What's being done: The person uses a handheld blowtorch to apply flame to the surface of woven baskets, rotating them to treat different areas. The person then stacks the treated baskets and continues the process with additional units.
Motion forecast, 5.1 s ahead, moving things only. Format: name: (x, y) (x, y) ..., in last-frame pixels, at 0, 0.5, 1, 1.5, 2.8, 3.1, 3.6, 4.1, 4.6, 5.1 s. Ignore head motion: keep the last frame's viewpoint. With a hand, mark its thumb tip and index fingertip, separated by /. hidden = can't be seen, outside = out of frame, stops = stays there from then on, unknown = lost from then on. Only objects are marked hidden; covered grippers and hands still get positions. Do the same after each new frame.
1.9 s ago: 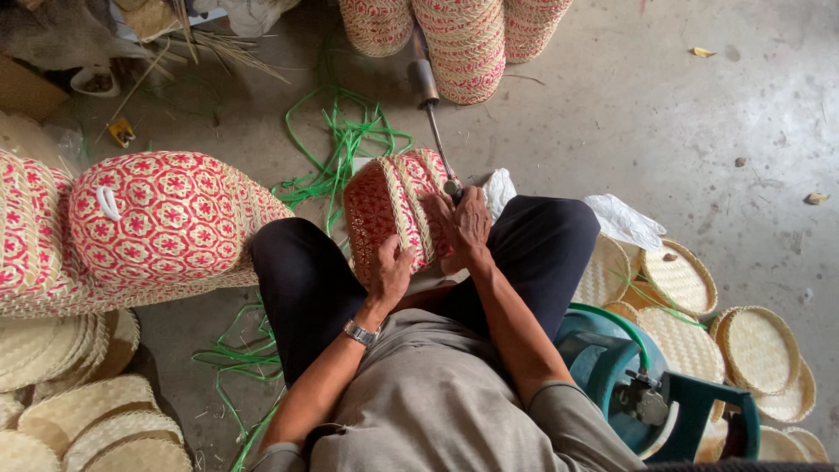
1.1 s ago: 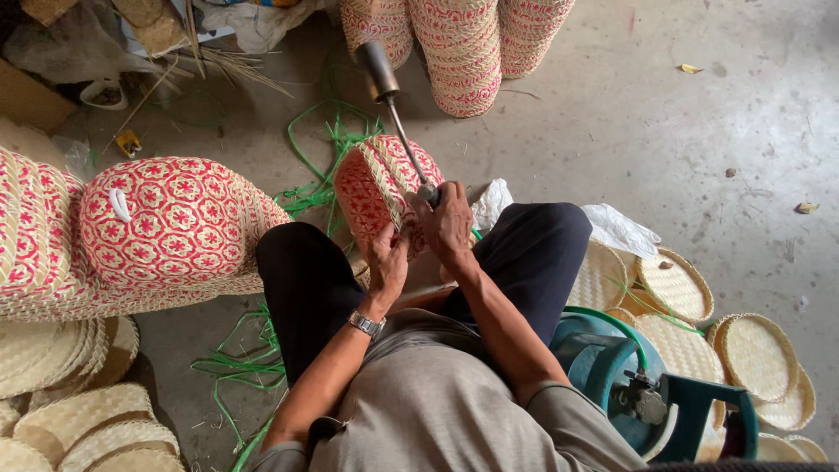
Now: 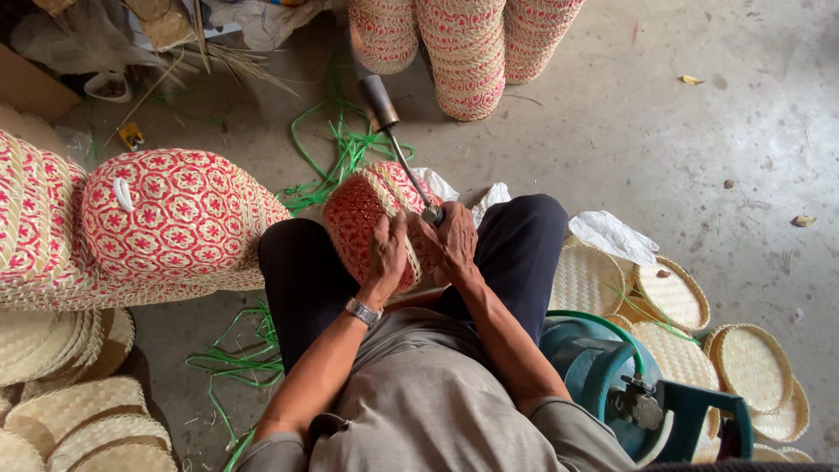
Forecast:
gas blowtorch with green hose: (406, 168) (413, 159) (465, 124) (425, 141) (443, 141) (442, 144) (441, 142) (441, 153) (443, 166) (438, 153)
red patterned woven basket with white loop: (404, 212) (411, 235) (320, 159) (266, 152) (224, 151) (219, 153) (226, 150) (228, 137) (211, 113) (225, 102)
small nested stack of red woven baskets: (367, 229) (373, 226) (421, 261) stops
left hand: (402, 214)/(406, 224) (405, 234)/(406, 246) (280, 166)/(281, 168) (180, 143)/(199, 182) (106, 156)/(133, 184) (128, 162)/(146, 167) (121, 174)/(150, 144) (137, 164)/(169, 136) (143, 168)/(171, 137) (182, 157)/(205, 125)
right hand: (416, 217)/(442, 211) (431, 204)/(451, 204) (472, 172)/(475, 183) (478, 182)/(473, 188) (488, 180)/(508, 203) (488, 183)/(504, 206) (486, 179)/(500, 200) (485, 186)/(496, 204) (488, 194)/(494, 211) (476, 190)/(495, 210)

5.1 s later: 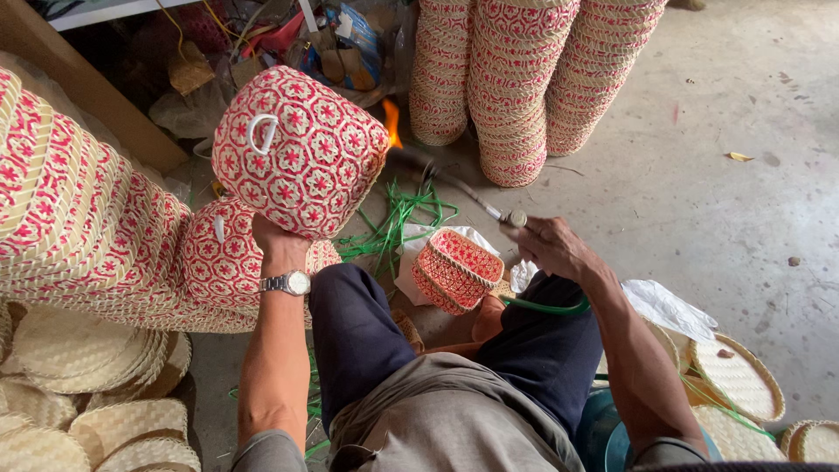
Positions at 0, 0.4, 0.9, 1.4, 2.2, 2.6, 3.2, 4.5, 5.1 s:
gas blowtorch with green hose: (475, 197) (469, 215) (479, 195) (502, 187) (469, 208) (471, 192) (473, 189) (464, 197) (465, 208)
red patterned woven basket with white loop: (300, 152) (298, 148) (295, 145) (301, 156) (325, 161) (332, 172) (347, 174) (333, 158) (322, 160)
left hand: (262, 194)/(282, 170) (251, 189)/(271, 165) (228, 178)/(249, 159) (211, 161)/(243, 154) (252, 158)/(264, 193) (264, 167)/(276, 197) (290, 168)/(300, 188) (315, 194)/(317, 182) (286, 200)/(298, 187)
right hand: (508, 230)/(527, 251) (507, 239)/(526, 259) (513, 227)/(525, 247) (538, 218)/(540, 241) (507, 232)/(531, 253) (512, 222)/(523, 240) (514, 218)/(528, 240) (502, 230)/(517, 235) (496, 235)/(513, 241)

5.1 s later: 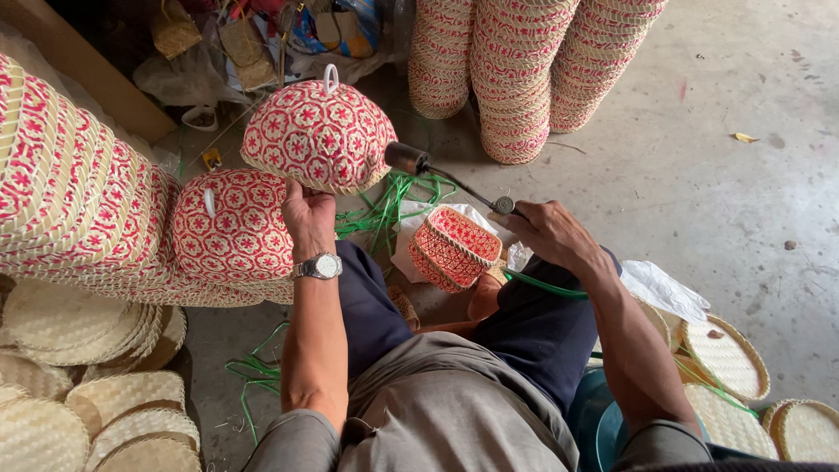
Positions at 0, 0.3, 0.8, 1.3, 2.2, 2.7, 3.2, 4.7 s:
gas blowtorch with green hose: (469, 190) (481, 181) (494, 196) (513, 179) (500, 174) (479, 184) (494, 173) (522, 106)
red patterned woven basket with white loop: (321, 135) (328, 136) (316, 119) (320, 128) (335, 135) (340, 132) (314, 114) (448, 216)
left hand: (284, 177)/(296, 163) (282, 176)/(293, 164) (268, 169)/(276, 156) (238, 149)/(252, 129) (268, 137)/(271, 129) (311, 147)/(314, 134) (353, 184)/(362, 163) (419, 213)/(380, 179)
right hand: (501, 220)/(518, 226) (509, 214)/(520, 221) (533, 219)/(546, 244) (555, 203)/(556, 232) (538, 204)/(560, 234) (521, 213)/(548, 236) (528, 204)/(549, 234) (508, 171)/(527, 182)

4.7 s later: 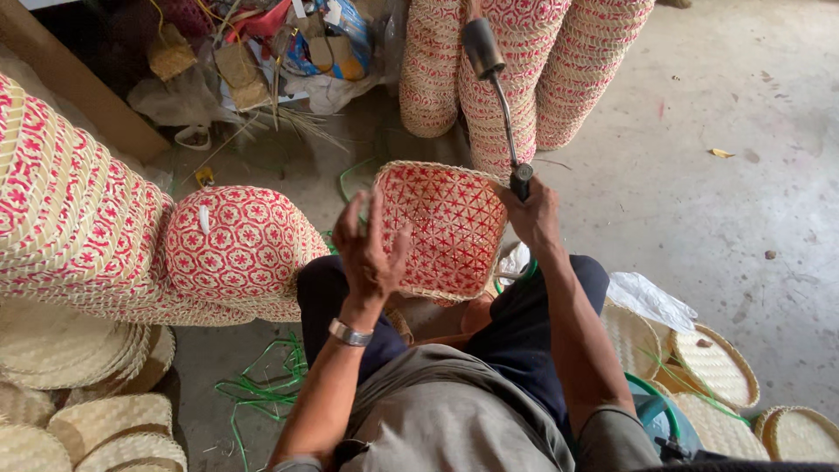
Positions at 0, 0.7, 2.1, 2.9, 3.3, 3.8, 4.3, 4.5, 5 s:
gas blowtorch with green hose: (507, 125) (482, 146) (457, 179) (452, 169) (454, 192) (460, 191) (446, 205) (439, 212) (450, 182)
red patterned woven basket with white loop: (438, 229) (413, 221) (354, 179) (337, 169) (325, 165) (321, 153) (330, 150) (347, 152) (364, 152)
left hand: (410, 226)/(372, 193) (365, 251)/(364, 241) (337, 238)/(333, 224) (334, 234)/(325, 217) (332, 228)/(328, 217) (332, 217)/(329, 217) (340, 215)/(336, 208) (354, 217)/(350, 221) (363, 221)/(356, 225)
right hand: (495, 186)/(513, 196) (500, 189)/(506, 202) (481, 220)/(499, 230) (475, 209)/(493, 226) (478, 220)/(487, 224) (483, 225)/(502, 233) (472, 236)/(493, 241) (465, 237)/(478, 239) (468, 222)/(482, 222)

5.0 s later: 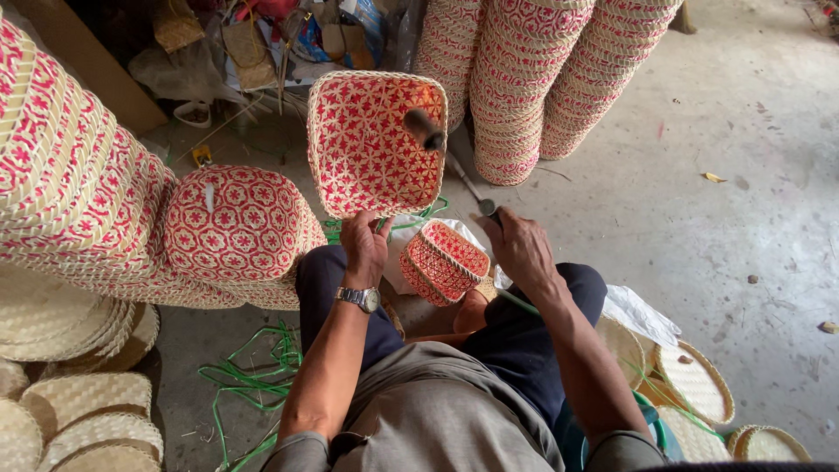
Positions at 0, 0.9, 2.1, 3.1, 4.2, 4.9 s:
gas blowtorch with green hose: (465, 181) (448, 203) (449, 171) (534, 161) (514, 172) (495, 174)
red patterned woven basket with white loop: (378, 143) (389, 144) (400, 157) (434, 192) (265, 168) (230, 212)
left hand: (370, 212)/(363, 215) (372, 214)/(368, 224) (377, 221)/(381, 224) (353, 254)/(363, 216) (218, 123)/(207, 100) (197, 194)/(162, 158)
right hand: (480, 222)/(493, 224) (469, 232)/(470, 231) (468, 217)/(475, 218) (505, 211)/(511, 224) (492, 229)/(494, 234) (477, 234)/(480, 240)

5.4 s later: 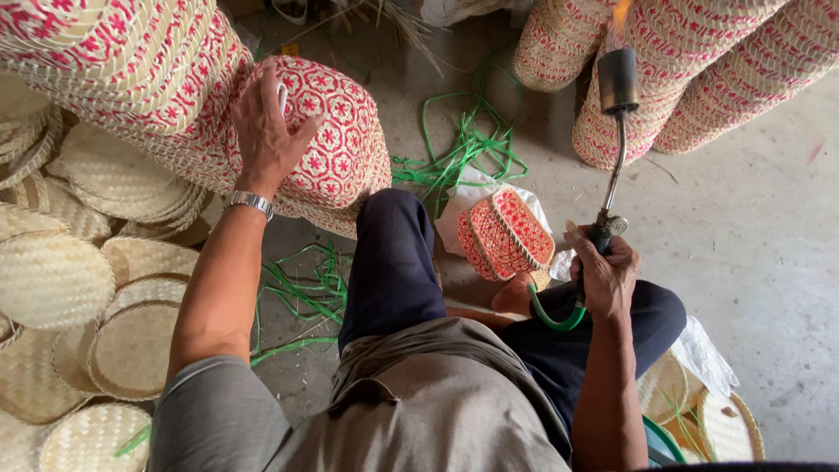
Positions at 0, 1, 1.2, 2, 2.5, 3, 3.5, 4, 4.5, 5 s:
gas blowtorch with green hose: (617, 168) (603, 179) (604, 167) (638, 156) (640, 168) (652, 189) (656, 195) (637, 196) (637, 197) (627, 195)
red patterned woven basket with white loop: (309, 131) (281, 126) stops
red patterned woven basket with white loop: (519, 228) (520, 216) (509, 221) (511, 124) (450, 103) (429, 89) (426, 89) (424, 88) (423, 67) (426, 44)
left hand: (320, 117)/(266, 62) (506, 256)/(535, 227) (492, 247)/(493, 243) (473, 122)/(459, 133) (370, 41)/(358, 84) (327, 22)/(325, 68) (334, 40)/(350, 68) (341, 59)/(364, 71) (340, 61)/(370, 59) (349, 64)/(384, 45)
right hand: (572, 229)/(572, 234) (568, 236)/(573, 254) (575, 230)/(575, 236) (625, 214)/(617, 230) (664, 229)/(667, 250) (685, 250)/(676, 267) (690, 257)/(685, 281) (669, 254)/(670, 280) (662, 254)/(665, 282) (651, 252)/(640, 264)

